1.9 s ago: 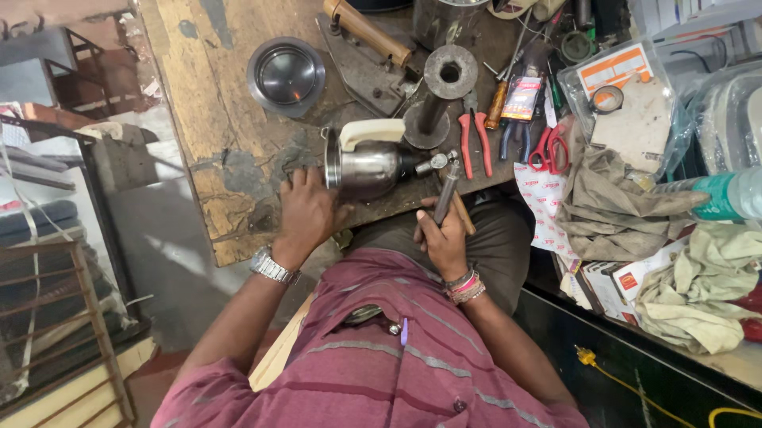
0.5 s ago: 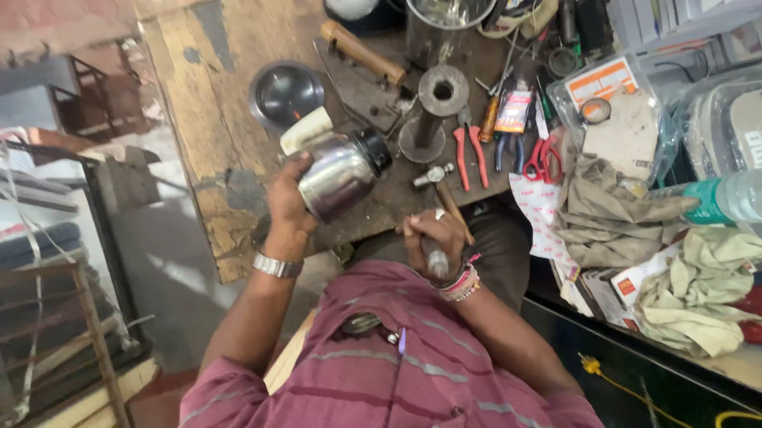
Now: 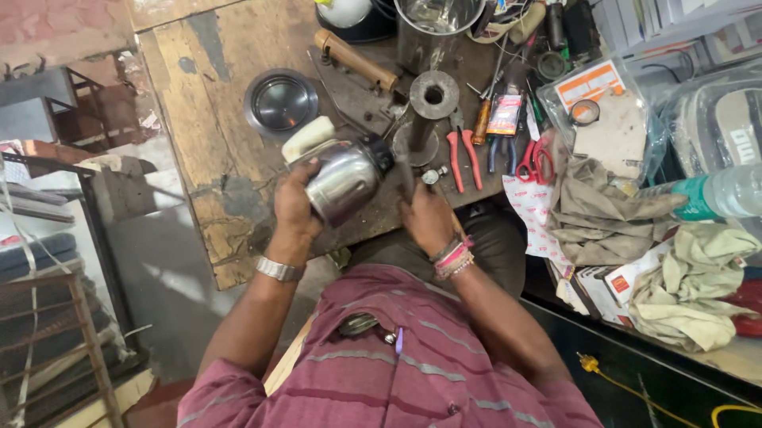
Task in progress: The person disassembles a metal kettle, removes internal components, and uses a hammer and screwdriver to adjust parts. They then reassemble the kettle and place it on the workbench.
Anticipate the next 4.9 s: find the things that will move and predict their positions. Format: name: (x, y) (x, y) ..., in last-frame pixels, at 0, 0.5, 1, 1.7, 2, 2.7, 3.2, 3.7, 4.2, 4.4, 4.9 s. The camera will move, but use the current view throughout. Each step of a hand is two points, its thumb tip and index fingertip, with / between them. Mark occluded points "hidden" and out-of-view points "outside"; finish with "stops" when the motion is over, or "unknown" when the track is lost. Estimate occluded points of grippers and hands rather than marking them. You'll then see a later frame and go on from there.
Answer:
steel kettle jar with cream handle: (343, 181) (329, 179) (335, 178) (328, 155) (332, 144) (332, 150) (356, 153) (315, 137) (327, 148) (324, 141) (348, 157)
black round coupler base: (380, 155) (368, 156) (378, 159) (318, 226) stops
steel punch rod: (406, 178) (422, 198) (446, 261) (391, 213) (387, 197) (391, 193) (391, 193) (391, 193) (391, 193) (391, 193) (412, 185)
wooden-handled hammer: (443, 194) (443, 194) (443, 194) (443, 194) (443, 194) (441, 189) (502, 164) (507, 182) stops
round metal plate with red sticker: hidden hidden hidden hidden hidden hidden hidden (316, 123) (344, 135) (333, 131) (360, 152)
left hand: (310, 162)/(324, 153) (311, 170)/(318, 163) (320, 178)/(328, 172) (321, 158)/(332, 157) (335, 162)/(339, 153) (347, 194)/(354, 188) (349, 196)/(354, 196) (273, 135)/(294, 122) (278, 138)/(296, 130) (280, 138)/(303, 128) (303, 146)/(325, 141)
right hand: (405, 206)/(417, 192) (409, 208)/(422, 190) (415, 220)/(419, 209) (396, 235)/(406, 228) (398, 217)/(404, 199) (427, 229)/(436, 190) (495, 199)/(511, 171) (433, 238)/(440, 213) (422, 242)/(421, 224) (406, 224)/(404, 202) (431, 206)/(427, 187)

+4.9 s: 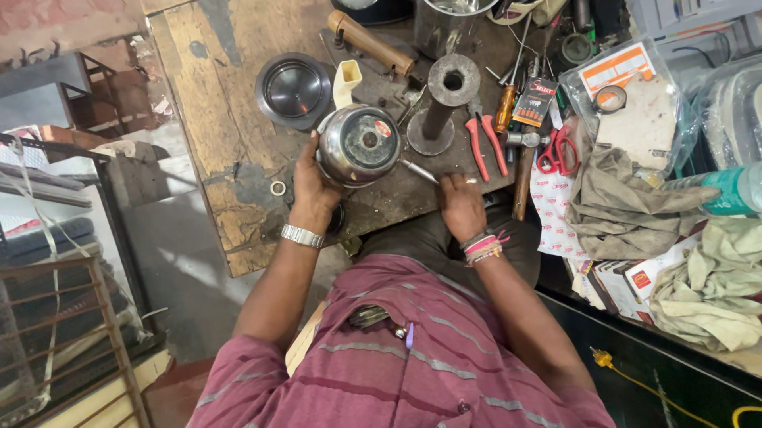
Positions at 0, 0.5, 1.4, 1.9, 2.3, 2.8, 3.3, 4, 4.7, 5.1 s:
steel kettle jar with cream handle: (358, 145) (358, 149) (349, 151) (352, 159) (354, 159) (356, 158) (355, 154) (294, 133) (323, 131) (341, 141)
steel punch rod: (424, 174) (428, 168) (439, 168) stops
round metal plate with red sticker: (370, 139) (373, 142) (382, 131) (385, 146) (385, 146) (386, 147) (390, 138) (352, 148) hidden hidden
left hand: (313, 133)/(335, 128) (312, 138)/(334, 133) (308, 148)/(324, 151) (320, 155)/(333, 151) (325, 157)/(337, 157) (316, 157)/(330, 161) (318, 148)/(332, 149) (243, 142)/(264, 128) (279, 128)/(299, 118) (301, 134)/(324, 119)
right hand: (443, 195)/(440, 176) (437, 189)/(440, 163) (390, 164)/(388, 143) (391, 167)/(394, 134) (389, 174)/(393, 133) (399, 159)/(415, 122) (399, 157)/(403, 128) (386, 179)/(387, 146) (523, 172)/(531, 157) (609, 116)/(616, 101)

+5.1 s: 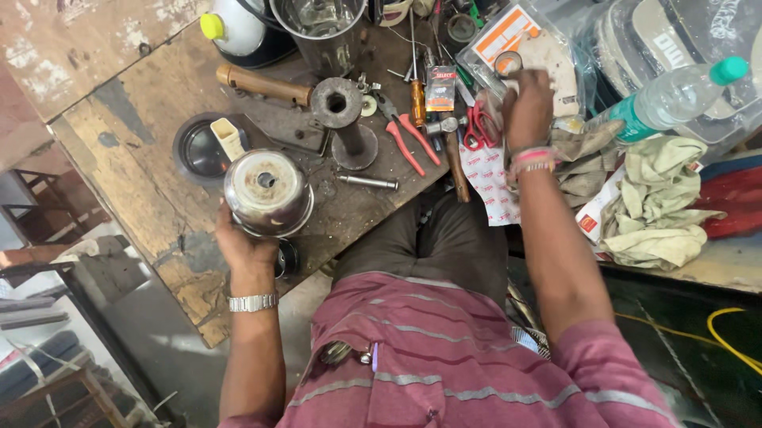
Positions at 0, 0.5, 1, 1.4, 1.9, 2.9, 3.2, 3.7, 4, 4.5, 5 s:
steel kettle jar with cream handle: (268, 193) (284, 190) (283, 202) (283, 203) (287, 201) (297, 193) (300, 195) (299, 187) (299, 190) (299, 192) (303, 198)
green-handled screwdriver: (466, 77) (466, 77) (471, 79) (474, 81) (479, 83) (328, 202) (321, 211) (316, 207) (321, 198) (307, 199) (316, 178)
left hand: (225, 199)/(245, 178) (238, 196)/(254, 183) (237, 206)/(253, 193) (239, 209)/(257, 192) (242, 207)/(261, 190) (248, 202)/(268, 192) (248, 201)/(267, 192) (246, 196)/(265, 189) (248, 198)/(266, 190) stops
right hand: (510, 93)/(511, 78) (508, 88)/(518, 63) (473, 81)/(473, 78) (472, 78)/(476, 63) (481, 88)/(479, 76) (334, 216)/(351, 211) (326, 209)/(343, 203) (324, 207)/(339, 202) (321, 207)/(340, 200) (312, 212)/(328, 202) (317, 203)/(335, 191)

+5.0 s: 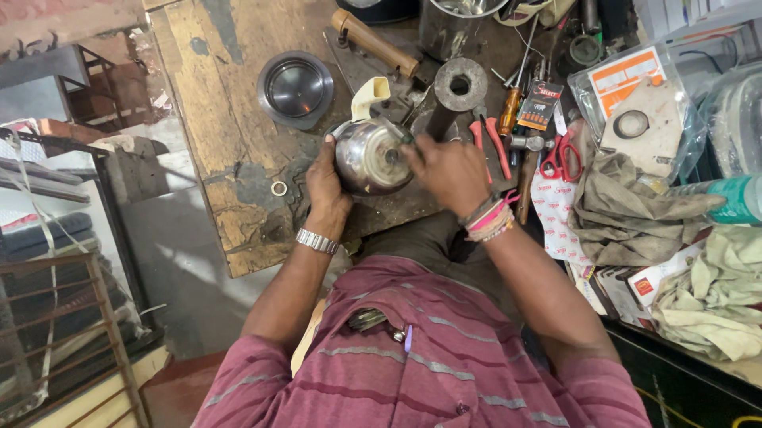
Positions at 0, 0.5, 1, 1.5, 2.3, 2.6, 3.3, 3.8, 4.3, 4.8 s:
steel kettle jar with cream handle: (371, 157) (360, 142) (361, 139) (344, 131) (337, 110) (349, 125) (380, 139) (382, 161) (382, 154) (411, 173)
green-handled screwdriver: (406, 139) (406, 164) (386, 181) (404, 169) (447, 194) (465, 199) (493, 195) (515, 154) (484, 129) (484, 129)
grey-brown rag: (632, 210) (632, 210) (632, 210) (632, 210) (632, 210) (632, 210) (632, 210) (632, 210) (612, 192) (426, 161)
left hand: (327, 139)/(341, 137) (310, 130)/(331, 129) (310, 129)/(331, 128) (306, 125)/(312, 130) (309, 134)/(313, 115) (354, 189)/(357, 184) (349, 186)/(362, 185) (345, 187)/(361, 164) (359, 191)/(359, 170) (390, 212)/(385, 188)
right hand: (396, 165)/(415, 159) (406, 180)/(422, 179) (385, 194)/(405, 193) (405, 178)/(419, 178) (441, 196)/(440, 197) (459, 208)/(457, 213) (487, 199)/(495, 182) (515, 157)/(519, 144) (621, 202)/(637, 170) (414, 199)/(408, 190)

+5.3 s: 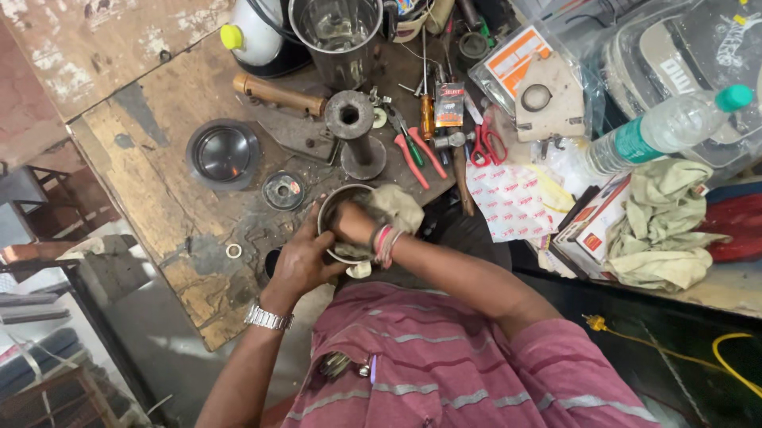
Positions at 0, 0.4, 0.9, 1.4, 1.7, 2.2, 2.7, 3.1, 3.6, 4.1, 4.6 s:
steel kettle jar with cream handle: (352, 222) (356, 234) (308, 207) (244, 164) (249, 197) (139, 206) (192, 190) (162, 219) stops
black round coupler base: (275, 262) (275, 262) (275, 262) (275, 262) (275, 262) (275, 262) (275, 262) (275, 262) (262, 264) (251, 240) (251, 240)
grey-brown rag: (391, 210) (383, 201) (348, 218) (380, 191) (301, 195) (420, 191) (522, 200) (510, 201) stops
left hand: (345, 268)/(330, 245) (342, 268)/(332, 245) (313, 251)/(298, 228) (242, 208)/(244, 206) (234, 240)/(276, 210) (108, 265)/(180, 206) (231, 216)/(201, 231) (207, 240)/(165, 235) (306, 263)/(286, 233) (278, 207)/(273, 185) (281, 187)/(272, 175)
right hand: (332, 241)/(333, 232) (347, 243)/(346, 237) (359, 224)/(362, 209) (408, 198)/(409, 156) (306, 217)/(295, 172) (456, 210)/(432, 174) (498, 239)/(498, 201) (434, 273)/(420, 235) (418, 295)/(402, 260) stops

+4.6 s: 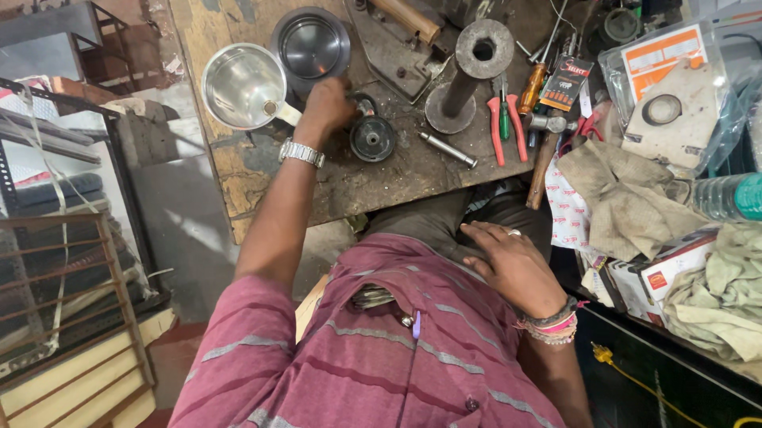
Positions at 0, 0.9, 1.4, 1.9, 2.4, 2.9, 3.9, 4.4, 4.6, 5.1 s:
round metal plate with red sticker: (361, 107) (373, 137) (379, 134) (385, 128) (390, 121) stops
whitish ring washer: (286, 157) (286, 157) (286, 157) (286, 157) (291, 162) (299, 161) hidden hidden hidden (333, 148)
left hand: (353, 103)/(348, 87) (356, 137)/(356, 118) (369, 141)/(376, 129) (380, 133)/(381, 125) (290, 173)/(290, 162) (294, 168)/(290, 154) (357, 107)/(362, 96) (357, 104)/(357, 92) (355, 108)/(355, 88) (360, 99)/(353, 88)

